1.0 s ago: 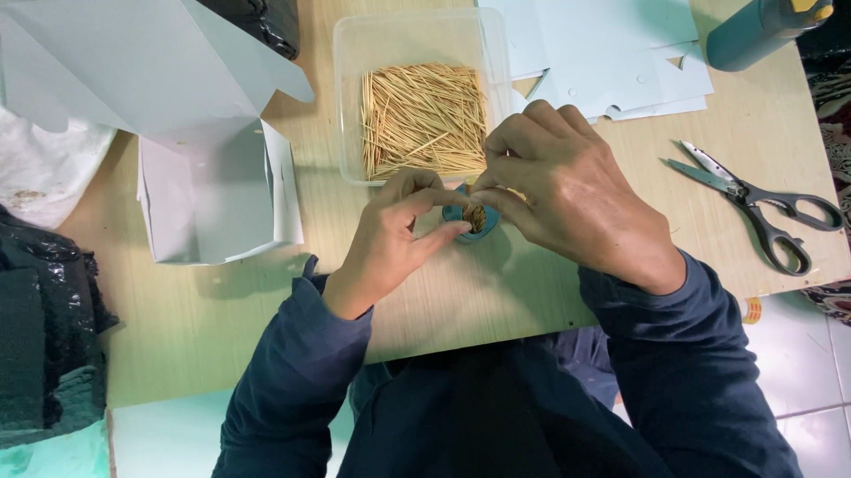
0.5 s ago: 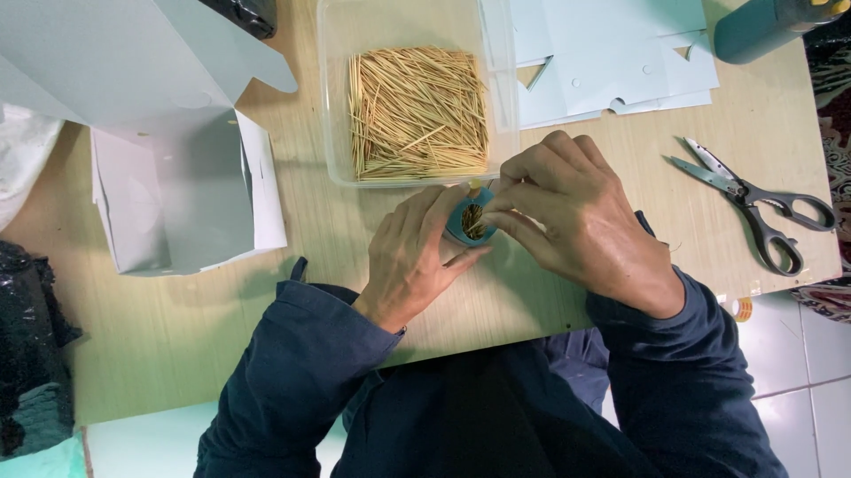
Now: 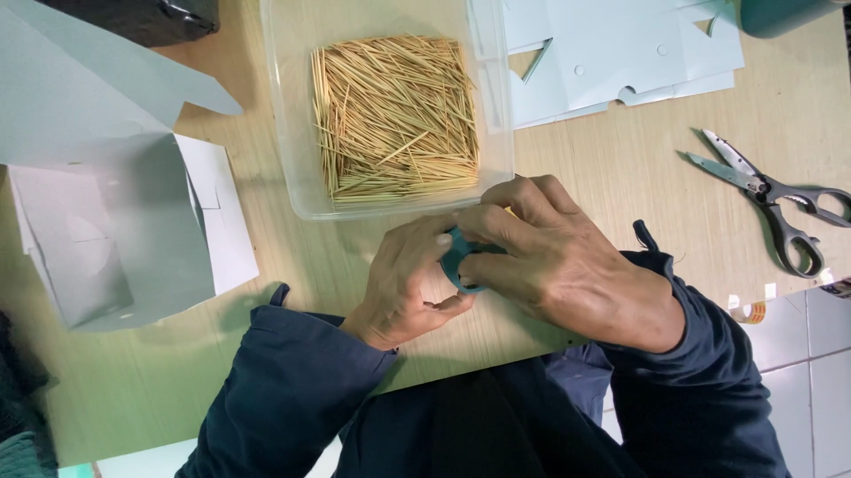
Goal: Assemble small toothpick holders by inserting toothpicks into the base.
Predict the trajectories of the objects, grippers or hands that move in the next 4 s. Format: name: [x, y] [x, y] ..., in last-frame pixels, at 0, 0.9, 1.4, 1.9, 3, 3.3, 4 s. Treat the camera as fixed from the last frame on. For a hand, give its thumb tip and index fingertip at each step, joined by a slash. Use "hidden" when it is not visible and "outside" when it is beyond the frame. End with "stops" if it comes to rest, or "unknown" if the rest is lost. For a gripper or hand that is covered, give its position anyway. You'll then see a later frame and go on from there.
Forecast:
left hand: [478, 278]/[446, 242] [485, 286]/[467, 229] [485, 282]/[464, 229] [484, 272]/[462, 223] [482, 277]/[459, 217] [482, 279]/[461, 218] [452, 327]/[426, 274]
right hand: [473, 257]/[474, 273] [486, 254]/[471, 256] [475, 252]/[480, 255] [487, 248]/[469, 259] [481, 244]/[482, 271] [491, 237]/[481, 261] [521, 210]/[491, 210]

